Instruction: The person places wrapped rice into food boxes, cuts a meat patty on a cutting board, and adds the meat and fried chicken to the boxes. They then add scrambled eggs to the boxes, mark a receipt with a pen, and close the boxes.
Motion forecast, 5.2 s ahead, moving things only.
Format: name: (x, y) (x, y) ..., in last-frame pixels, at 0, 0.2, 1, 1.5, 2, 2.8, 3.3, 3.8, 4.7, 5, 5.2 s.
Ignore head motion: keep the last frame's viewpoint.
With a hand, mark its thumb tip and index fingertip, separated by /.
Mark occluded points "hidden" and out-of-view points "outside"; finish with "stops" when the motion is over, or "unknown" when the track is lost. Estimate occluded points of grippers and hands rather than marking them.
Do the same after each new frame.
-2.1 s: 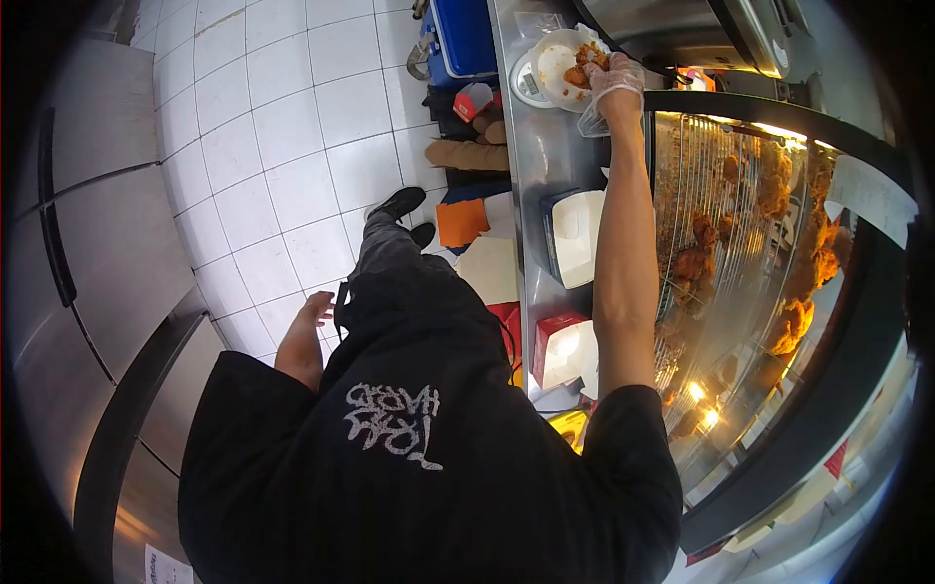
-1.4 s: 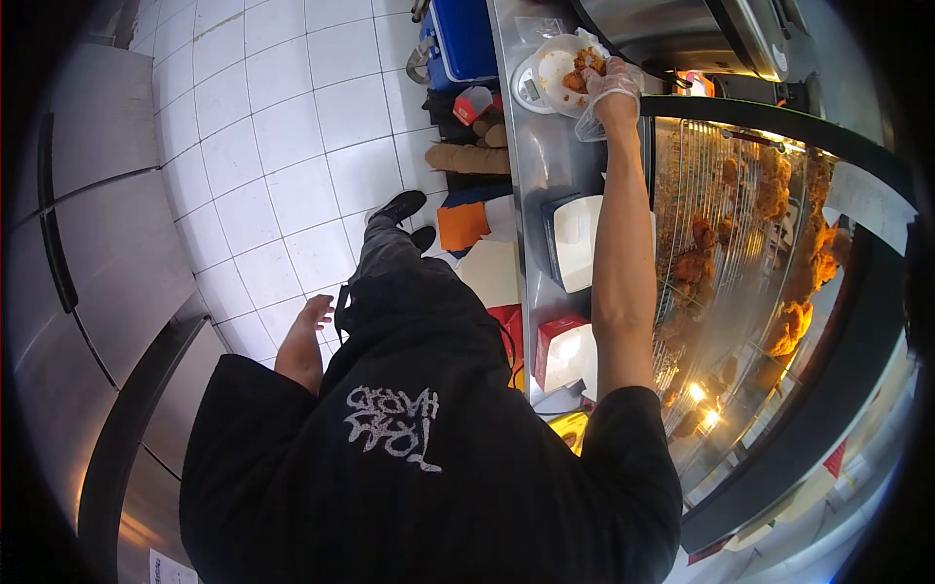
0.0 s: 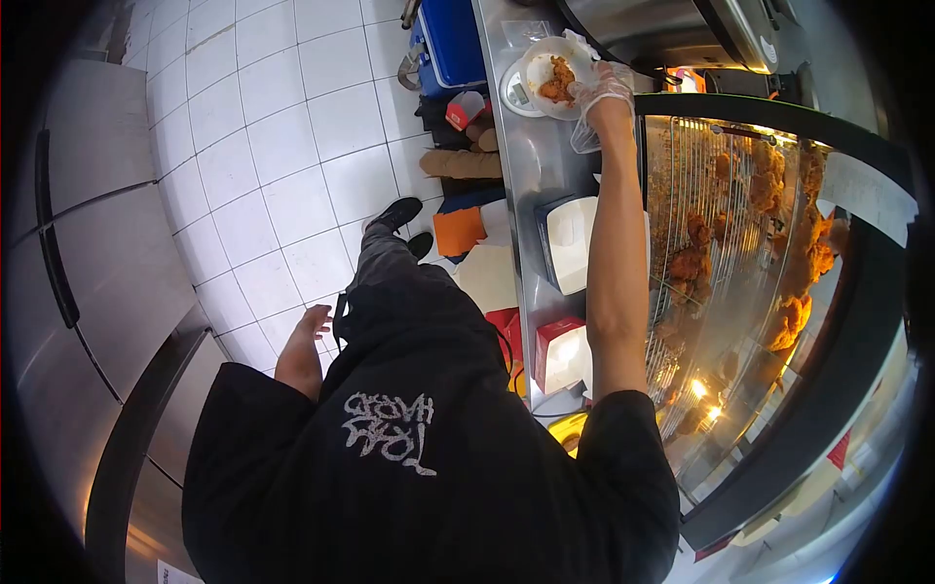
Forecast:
small fried chicken pieces: (558, 82) (558, 82) (555, 72) (560, 68) (585, 81) (630, 437) (647, 394) hidden hidden hidden hidden
large fried chicken piece: hidden hidden hidden hidden hidden hidden hidden hidden (635, 406) (577, 387) (566, 368)
sliding glass warmer door: hidden hidden hidden hidden hidden (677, 395) (673, 345) stops
left hand: (330, 304)/(330, 306) (328, 305)/(328, 307) (322, 299)/(322, 302) (316, 298)/(315, 298) (331, 261)/(329, 261) (516, 282)/(499, 279) (402, 300)/(388, 300) (394, 303)/(380, 304) (403, 301)/(392, 301) (523, 319)/(506, 319) (579, 360)/(566, 352)
right hand: (572, 82)/(597, 60) (572, 81)/(596, 64) (542, 68)/(577, 58) (550, 71)/(576, 62) (580, 77)/(585, 72) (634, 449)/(640, 439) (656, 400)/(661, 390) (644, 362)/(660, 353) (631, 411)/(643, 418) (586, 402)/(587, 401) (574, 381)/(583, 389)

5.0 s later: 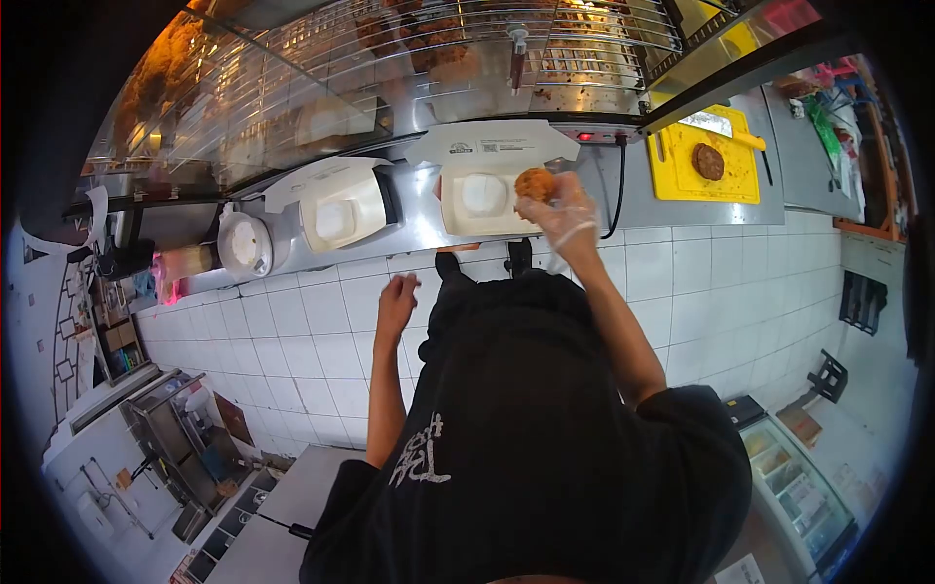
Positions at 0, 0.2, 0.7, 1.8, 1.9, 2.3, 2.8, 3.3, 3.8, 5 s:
black and white food box: (345, 212) (345, 212) (345, 212) (345, 212) (345, 212) (345, 212) (345, 212) (347, 212) (452, 273) (801, 173)
paper receipt: (66, 242) (66, 242) (66, 242) (66, 242) (66, 242) (65, 218) (138, 222) hidden hidden (710, 243)
sliding glass warmer door: (406, 73) (406, 73) (406, 75) (354, 62) (354, 62) (354, 62) hidden hidden hidden hidden
left hand: (411, 271)/(418, 282) (435, 225)/(438, 232) (437, 183)/(437, 189) (188, 255)/(193, 241) (89, 295)/(83, 294) (67, 256)/(49, 235) (131, 281)/(109, 244) (314, 221)/(313, 220) (389, 281)/(385, 275) (729, 245)/(723, 246)
right hand: (526, 198)/(546, 181) (526, 190)/(548, 171) (512, 90)/(510, 77) (617, 120)/(626, 116) (565, 160)/(577, 151) (541, 175)/(579, 176) (384, 200)/(401, 188) (395, 193)/(395, 182) (510, 257)/(524, 255) (778, 159)/(773, 142)

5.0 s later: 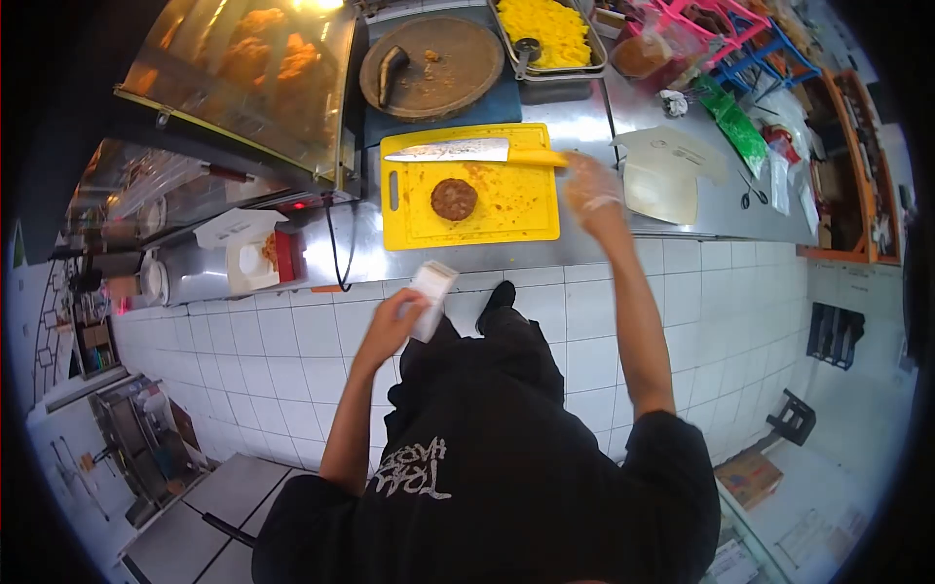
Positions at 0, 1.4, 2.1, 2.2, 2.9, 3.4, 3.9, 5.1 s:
paper receipt: (430, 296) hidden (369, 177) (370, 175) (386, 217) (383, 210) hidden (338, 304)
yellow-handled knife: (479, 152) (451, 171) (447, 198) (447, 196) (454, 185) (452, 183) (443, 207) (476, 166)
left hand: (424, 300)/(426, 300) (374, 240)/(372, 221) (388, 190)/(401, 150) (390, 189)/(404, 151) (399, 176)/(409, 137) (398, 172)/(412, 136) (387, 197)/(394, 157) (343, 246)/(339, 246)
right hand: (575, 172)/(566, 151) (481, 199)/(491, 195) (472, 221)/(479, 216) (473, 216)/(477, 216) (479, 205)/(485, 206) (477, 197)/(483, 199) (463, 228)/(471, 228) (428, 204)/(430, 181)

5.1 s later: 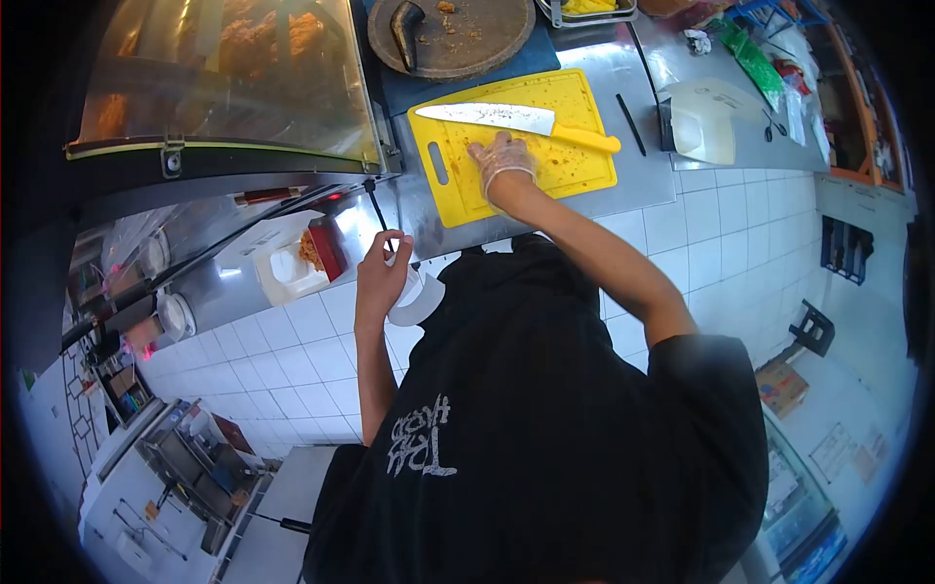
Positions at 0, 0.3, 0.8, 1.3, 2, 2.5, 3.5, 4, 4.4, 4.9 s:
large fried chicken piece: (311, 251) (311, 251) (311, 251) (311, 251) (311, 251) (330, 279) (683, 122) (713, 118) stops
red and white food box: (297, 263) (297, 263) (297, 263) (297, 263) (299, 256) (314, 294) (663, 130) (693, 116) stops
black and white food box: (700, 128) (700, 128) (700, 128) (700, 128) (700, 128) (700, 128) (737, 126) (762, 118) stops
paper receipt: (416, 296) (412, 275) (447, 244) (515, 227) (290, 318) (304, 350) (562, 260) (708, 209) (806, 123) (825, 115)
brown meat patty: (505, 142) (505, 138) (723, 141) (716, 126) (706, 143) (706, 143) (744, 122) (758, 118) stops
left hand: (410, 235)/(400, 234) (394, 211)/(404, 203) (425, 183)/(439, 179) (477, 207)/(484, 199) (271, 269)/(259, 270) (283, 313)/(281, 303) (650, 125)/(632, 119) (701, 157)/(677, 155) (808, 131)/(796, 89) (827, 150)/(813, 77)
right hand: (485, 170)/(479, 144) (498, 156)/(496, 139) (725, 132)/(727, 116) (708, 115)/(711, 102) (576, 169)/(580, 159) (642, 201)/(643, 201) (757, 115)/(757, 112) (788, 132)/(786, 132) (716, 96)/(706, 91) (690, 29)/(682, 26)

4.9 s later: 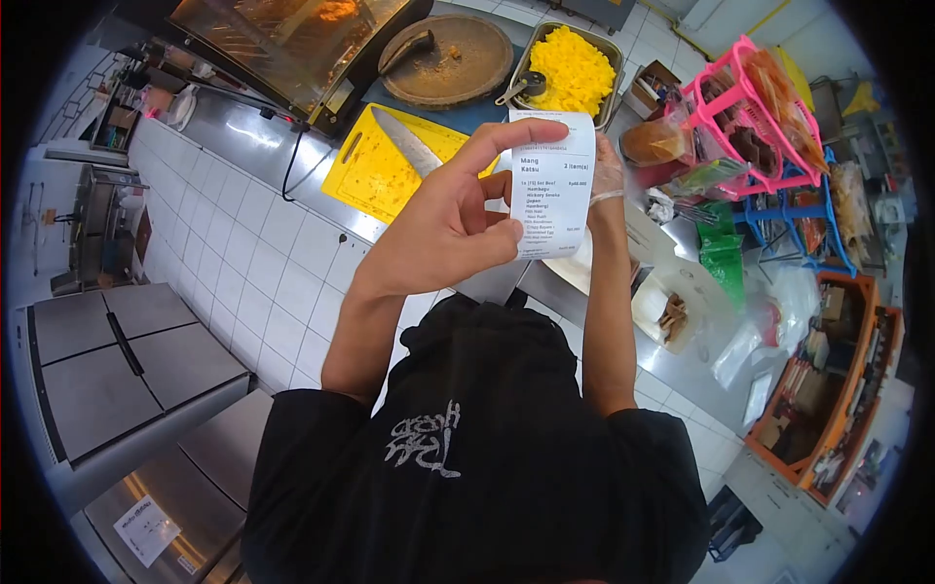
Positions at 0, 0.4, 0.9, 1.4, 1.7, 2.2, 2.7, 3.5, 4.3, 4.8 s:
paper receipt: (552, 185) (499, 155) (411, 116) (403, 103) (393, 93) (378, 97) (391, 144) (415, 143) (468, 177) (557, 237)
black serving scoop: (529, 86) (529, 86) hidden hidden hidden (527, 81) (560, 71) (530, 98) (683, 235) (681, 309)
portion of scrambled eggs: hidden hidden hidden hidden hidden hidden hidden hidden (693, 234) (676, 300)
left hand: (522, 232)/(554, 128) (463, 182)/(502, 99) (391, 145)/(407, 68) (379, 136)/(409, 70) (374, 130)/(401, 66) (366, 129)/(376, 71) (376, 168)/(391, 120) (397, 166)/(418, 120) (442, 186)/(478, 144) (525, 237)/(578, 214)
right hand: (576, 135)/(573, 131) (556, 114)/(558, 107) (542, 69)/(553, 65) (541, 74)/(559, 70) (517, 76)/(540, 75) (513, 84)/(537, 81) (558, 81)/(566, 69) (520, 94)/(540, 95) (680, 230)/(671, 260) (670, 300)/(692, 312)

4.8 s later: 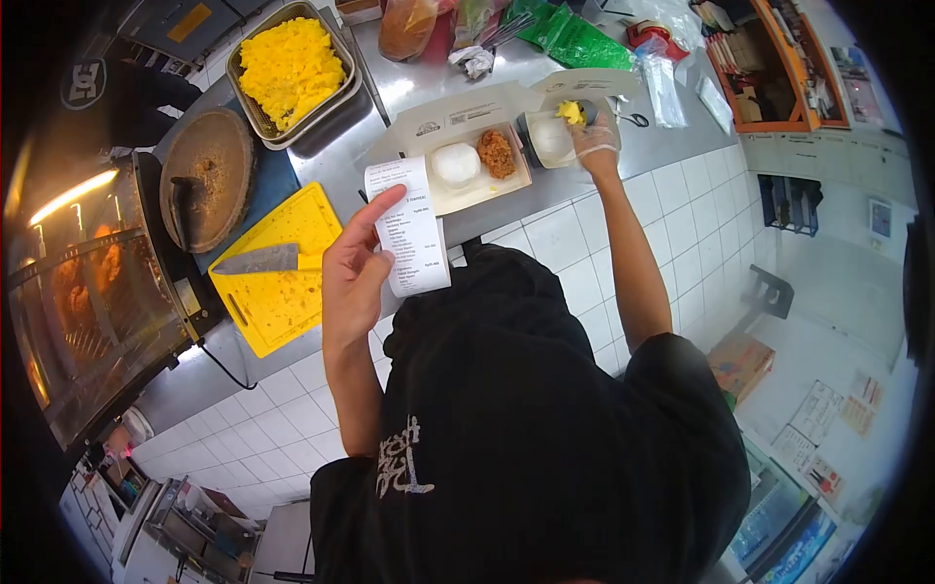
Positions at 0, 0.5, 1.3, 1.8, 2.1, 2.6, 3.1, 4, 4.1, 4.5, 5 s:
paper receipt: (408, 226) (420, 226) (422, 215) (405, 192) (371, 195) (249, 235) (216, 265) (208, 263) stops
black serving scoop: (581, 114) (565, 104) (576, 106) (591, 107) (564, 101) hidden hidden hidden hidden hidden hidden
portion of scrambled eggs: (570, 112) (548, 112) (548, 112) (548, 112) (548, 112) hidden hidden hidden hidden hidden hidden
left hand: (386, 259)/(399, 188) (400, 256)/(407, 187) (407, 245)/(415, 175) (397, 227)/(392, 165) (363, 226)/(341, 153) (274, 273)/(224, 213) (233, 289)/(196, 250) stops
right hand: (565, 118)/(594, 106) (560, 123)/(580, 100) (572, 122)/(587, 94) (581, 113)/(589, 106) (571, 104)/(563, 115) (310, 58)/(325, 49) (274, 114)/(278, 98) unknown

